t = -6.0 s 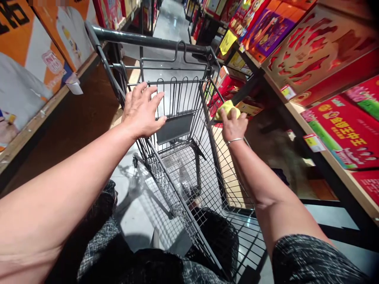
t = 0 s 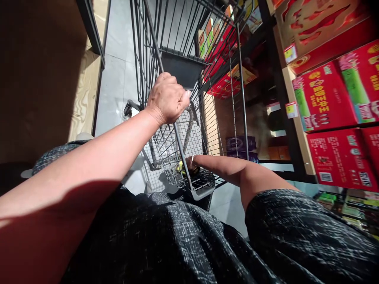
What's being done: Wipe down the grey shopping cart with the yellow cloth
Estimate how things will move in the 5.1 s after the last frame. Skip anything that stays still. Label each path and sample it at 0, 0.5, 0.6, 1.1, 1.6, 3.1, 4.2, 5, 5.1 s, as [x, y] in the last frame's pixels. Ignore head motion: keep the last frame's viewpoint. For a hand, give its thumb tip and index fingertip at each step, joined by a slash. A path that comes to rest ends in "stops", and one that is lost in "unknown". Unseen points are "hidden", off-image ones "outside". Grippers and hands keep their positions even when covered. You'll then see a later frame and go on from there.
grey wire shopping cart: [184, 103] [187, 101] [188, 103] [193, 104] [193, 108] [200, 126] [257, 151] [290, 180] [290, 180]
yellow cloth: hidden [211, 145] [210, 149] [199, 179] [220, 163] [243, 153] [194, 119] [192, 127] [192, 141]
left hand: [190, 92]/[182, 104] [192, 93]/[187, 105] [193, 92]/[187, 105] [192, 93]/[187, 104] [192, 93]/[182, 102] [226, 151]/[215, 139] [145, 148]/[152, 75] unknown

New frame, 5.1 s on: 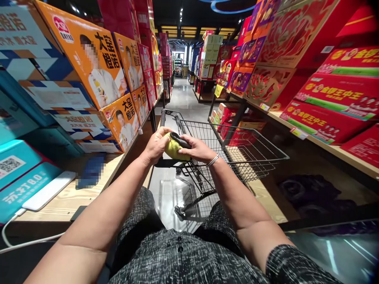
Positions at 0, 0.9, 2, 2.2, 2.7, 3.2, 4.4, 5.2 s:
grey wire shopping cart: [218, 154] [218, 154] [211, 151] [210, 150] [208, 146] [208, 145] [204, 144] [199, 143]
yellow cloth: [176, 147] [179, 165] [186, 175] [174, 158] [195, 165] [195, 152] [203, 178] [202, 173]
left hand: [174, 138]/[172, 133] [149, 143]/[173, 148] [163, 149]/[166, 149] [168, 145]/[175, 138] [171, 161]/[173, 141] [166, 153]/[170, 142] [179, 145]/[175, 148] [168, 135]/[169, 136]
right hand: [178, 152]/[174, 139] [175, 177]/[171, 176] [187, 180]/[180, 180] [173, 164]/[166, 163] [197, 168]/[190, 166] [205, 156]/[195, 148] [200, 177]/[199, 179] [202, 174]/[198, 173]

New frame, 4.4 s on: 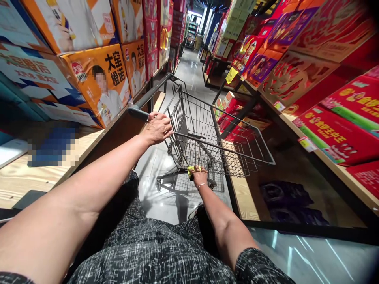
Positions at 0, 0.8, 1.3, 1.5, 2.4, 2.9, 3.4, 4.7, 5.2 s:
grey wire shopping cart: [204, 136] [199, 134] [198, 131] [195, 131] [194, 140] [198, 139] [197, 141] [200, 122] [194, 118]
yellow cloth: [194, 171] [193, 166] [205, 138] [237, 157] [191, 162] [205, 156] [196, 162] [207, 148] [207, 153]
left hand: [174, 131]/[169, 134] [163, 117]/[164, 117] [179, 134]/[183, 126] [176, 131]/[181, 125] [174, 131]/[174, 129] [192, 147]/[195, 137] [187, 148]/[196, 142] [188, 132]/[200, 129] [184, 125]/[195, 124]
right hand: [191, 169]/[189, 171] [193, 166]/[189, 165] [212, 149]/[206, 136] [241, 167]/[238, 153] [189, 164]/[183, 160] [205, 163]/[198, 156] [201, 168]/[193, 162] [211, 155]/[208, 143] [213, 162]/[210, 153]

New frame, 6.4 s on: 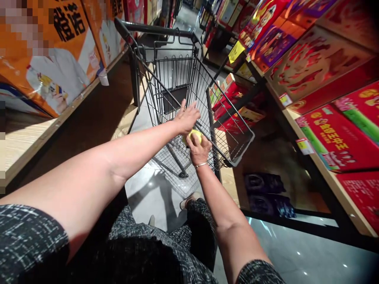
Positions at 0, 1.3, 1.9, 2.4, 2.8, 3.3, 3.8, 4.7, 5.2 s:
grey wire shopping cart: [188, 110] [187, 115] [182, 124] [180, 125] [177, 128] [177, 130] [176, 126] [172, 123] [171, 123]
yellow cloth: [194, 138] [199, 164] [179, 176] [167, 175] [207, 170] [164, 170] [155, 184] [165, 172] [190, 167]
left hand: [190, 125]/[199, 119] [177, 137]/[184, 134] [188, 158]/[186, 161] [173, 152]/[175, 158] [166, 157]/[167, 165] [170, 156]/[158, 166] [165, 159]/[156, 164] [156, 161]/[161, 151] [156, 156]/[155, 150]
right hand: [190, 145]/[185, 139] [204, 171]/[195, 162] [180, 186]/[172, 181] [170, 183]/[160, 176] [215, 181]/[208, 166] [162, 180]/[154, 176] [158, 188]/[151, 184] [167, 178]/[159, 173] [200, 171]/[189, 162]

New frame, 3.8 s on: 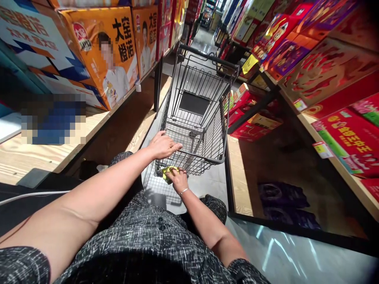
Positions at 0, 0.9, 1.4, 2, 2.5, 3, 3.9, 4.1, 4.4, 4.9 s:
grey wire shopping cart: [192, 120] [189, 118] [189, 118] [190, 116] [189, 114] [188, 115] [210, 121] [214, 124] [220, 126] [223, 130]
yellow cloth: [170, 173] [180, 159] [203, 155] [182, 171] [199, 154] [213, 125] [194, 143] [189, 151] [182, 160] [182, 160]
left hand: [182, 145]/[174, 152] [174, 148]/[179, 142] [175, 143]/[174, 140] [190, 150]/[193, 147] [191, 152]/[190, 150] [190, 154]/[188, 152] [183, 140]/[180, 148] [179, 135]/[176, 145] [179, 139]/[172, 144] [184, 147]/[185, 142]
right hand: [172, 176]/[167, 173] [181, 165]/[176, 160] [211, 160]/[201, 151] [185, 175]/[177, 173] [209, 159]/[200, 150] [215, 122]/[212, 123] [195, 151]/[194, 141] unknown

